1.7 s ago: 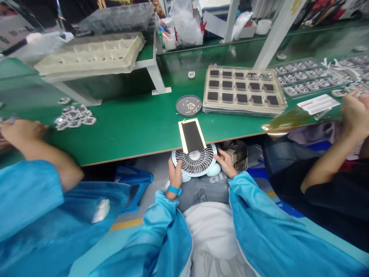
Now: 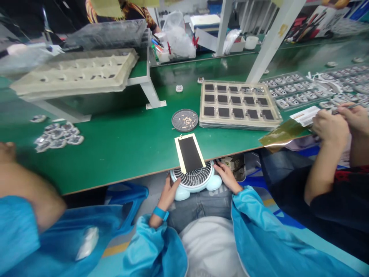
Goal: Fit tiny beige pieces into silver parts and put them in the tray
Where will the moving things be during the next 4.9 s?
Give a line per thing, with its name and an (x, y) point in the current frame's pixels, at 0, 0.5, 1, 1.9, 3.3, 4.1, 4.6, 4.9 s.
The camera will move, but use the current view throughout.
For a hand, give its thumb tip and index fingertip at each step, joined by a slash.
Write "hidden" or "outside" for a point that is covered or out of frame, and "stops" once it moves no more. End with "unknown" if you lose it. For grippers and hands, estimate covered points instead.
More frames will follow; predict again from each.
light blue desk fan: (193, 174) (196, 176) (199, 185) (200, 189) stops
black tweezers: hidden hidden (226, 182) (231, 188) (231, 189) (219, 128) (214, 127) (214, 126)
silver square casing: (179, 88) (179, 88) (179, 88) (179, 88) (179, 88) (179, 88) (175, 93) (173, 95)
left hand: (180, 177)/(176, 171) (183, 187)/(174, 175) (185, 199)/(172, 183) (187, 208)/(175, 190) (188, 211)/(175, 193) (170, 106)/(176, 104) (171, 91)/(167, 85) (177, 109)/(178, 97)
right hand: (214, 165)/(212, 162) (215, 171)/(214, 166) (221, 183)/(217, 172) (224, 194)/(222, 179) (225, 196)/(224, 179) (217, 122)/(213, 137) (205, 131)/(205, 132) (204, 131)/(204, 131)

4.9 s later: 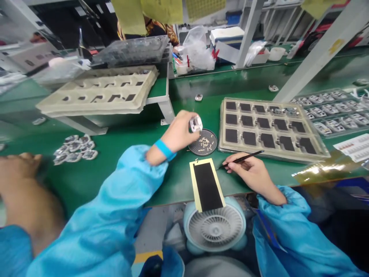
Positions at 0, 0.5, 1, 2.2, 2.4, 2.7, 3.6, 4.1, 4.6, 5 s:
black tweezers: (240, 159) (214, 151) (215, 151) (216, 155) (217, 154) (216, 152) (216, 153) (224, 156) (222, 161) (228, 154)
silver square casing: (196, 123) (192, 162) (192, 161) (185, 158) (177, 154) (172, 155) stops
silver square casing: (198, 98) (198, 98) (198, 98) (198, 98) (198, 98) (198, 98) (193, 152) (192, 160) stops
left hand: (196, 132)/(198, 119) (191, 170)/(196, 157) (192, 170)/(196, 157) (186, 156)/(188, 153) (178, 154)/(182, 152) (190, 126)/(192, 121) (198, 154)/(198, 146) (197, 158)/(195, 154) (196, 158)/(195, 154) (197, 162)/(194, 153)
right hand: (228, 165)/(227, 162) (203, 156)/(207, 153) (203, 156)/(207, 154) (206, 158)/(205, 156) (207, 158)/(205, 156) (207, 157)/(206, 156) (206, 158)/(206, 156) (213, 158)/(214, 155) (208, 165)/(206, 161) (216, 156)/(217, 154)

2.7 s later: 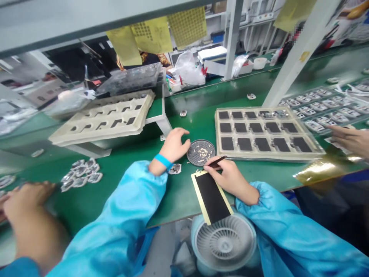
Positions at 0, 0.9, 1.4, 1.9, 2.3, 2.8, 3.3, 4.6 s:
black tweezers: (215, 162) (215, 163) (222, 165) (220, 171) (226, 163) (218, 164) (218, 169) (279, 108)
silver square casing: (183, 113) (192, 165) (189, 173) (189, 172) (189, 172) (190, 172) (189, 172) (186, 168)
left hand: (188, 140)/(190, 134) (198, 166)/(197, 158) (197, 170)/(195, 166) (197, 170)/(195, 165) (198, 173)/(195, 165) (198, 174)/(196, 163) (198, 173)/(198, 162) (195, 170)/(193, 155)
right hand: (207, 168)/(205, 167) (206, 169)/(206, 167) (212, 168)/(212, 166) (208, 175)/(205, 172) (214, 166)/(215, 164) (209, 167)/(208, 166) (209, 175)/(207, 172) (263, 114)/(263, 119)

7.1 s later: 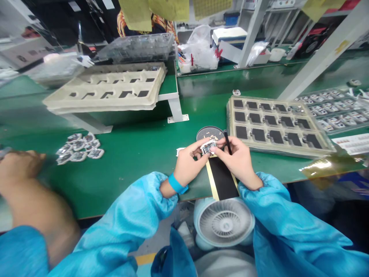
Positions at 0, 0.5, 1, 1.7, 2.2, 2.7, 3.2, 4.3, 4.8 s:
black tweezers: (228, 144) (232, 150) (231, 148) (229, 147) (228, 162) (224, 170) (225, 163) (228, 150) (229, 150)
silver square casing: (209, 148) (210, 148) (210, 149) (211, 152) (211, 155) (212, 157) (211, 154) (213, 155) (210, 156)
small screen module: (209, 148) (209, 150) (209, 150) (211, 153) (211, 155) stops
left hand: (211, 154)/(210, 139) (213, 155)/(211, 140) (211, 157)/(211, 141) (216, 160)/(214, 144) (217, 162)/(215, 146) (218, 167)/(218, 149) (217, 163)/(215, 146) (216, 159)/(212, 155) (213, 158)/(210, 154)
right hand: (212, 149)/(218, 144) (216, 152)/(220, 154) (215, 152)/(217, 154) (214, 154)/(217, 146) (217, 163)/(215, 154) (224, 165)/(213, 161) (221, 161)/(213, 157) (214, 157)/(215, 154) (212, 156)/(216, 155)

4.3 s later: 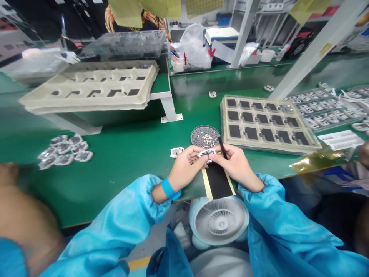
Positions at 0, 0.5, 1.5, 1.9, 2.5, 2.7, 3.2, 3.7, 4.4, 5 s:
black tweezers: (223, 148) (223, 149) (213, 153) (208, 145) (209, 148) (212, 131) (239, 149) (248, 150) (234, 150) (235, 149)
silver square casing: (176, 152) (176, 152) (176, 152) (176, 152) (176, 152) (176, 152) (176, 152) (202, 141) (203, 147) (203, 149)
silver square casing: (206, 154) (200, 158) (185, 159) (174, 153) (174, 155) (166, 138) (141, 114) stops
small screen module: (206, 154) (200, 158) (185, 159) (174, 153) (174, 155) (166, 138) (141, 114) stops
left hand: (211, 158)/(207, 154) (207, 157)/(204, 154) (199, 156)/(202, 152) (195, 150)/(198, 146) (195, 152)/(199, 147) (175, 137)/(177, 132) (162, 130)/(159, 129) (210, 149)/(204, 137) (206, 149)/(201, 141) (206, 147)/(200, 142)
right hand: (209, 156)/(209, 153) (207, 156)/(210, 154) (208, 157)/(205, 155) (202, 149)/(199, 146) (201, 151)/(198, 150) (203, 136)/(203, 134) (232, 148)/(230, 154) (232, 153)/(230, 152) (216, 152)/(217, 149) (218, 152)/(219, 152)

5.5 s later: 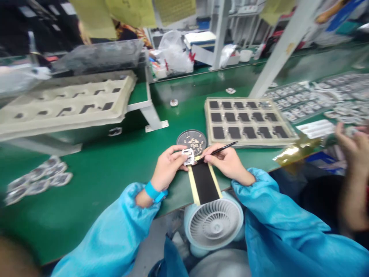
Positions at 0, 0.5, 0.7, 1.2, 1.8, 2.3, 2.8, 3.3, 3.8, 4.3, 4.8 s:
black tweezers: (219, 151) (279, 90) (267, 98) (256, 115) (219, 147) (212, 152) (211, 149) (213, 148) (214, 150) (212, 153) (213, 154)
silver square casing: (189, 157) (188, 157) (187, 158) (189, 158) (190, 162) (192, 158) (194, 157) (196, 156) (196, 158) (196, 159) (197, 163)
small screen module: (265, 105) (265, 105) (260, 109) (242, 125) (202, 160) (194, 160) (195, 158) (196, 157) (195, 157) (196, 158) (198, 162)
left hand: (191, 156)/(187, 149) (192, 154)/(188, 147) (191, 151)/(189, 147) (194, 160)/(189, 146) (194, 154)/(195, 153) (188, 154)/(194, 148) (198, 165)/(197, 149) (197, 163)/(198, 150) (199, 164)/(197, 150) (199, 164)/(199, 153) (201, 163)/(199, 162)
right hand: (205, 158)/(206, 157) (269, 99)/(272, 102) (262, 105)/(273, 100) (244, 123)/(243, 121) (206, 159)/(206, 156) (198, 162)/(201, 163) (199, 159)/(202, 160) (199, 159)/(203, 160) (199, 160)/(202, 153) (199, 162)/(201, 159) (199, 162)/(203, 161)

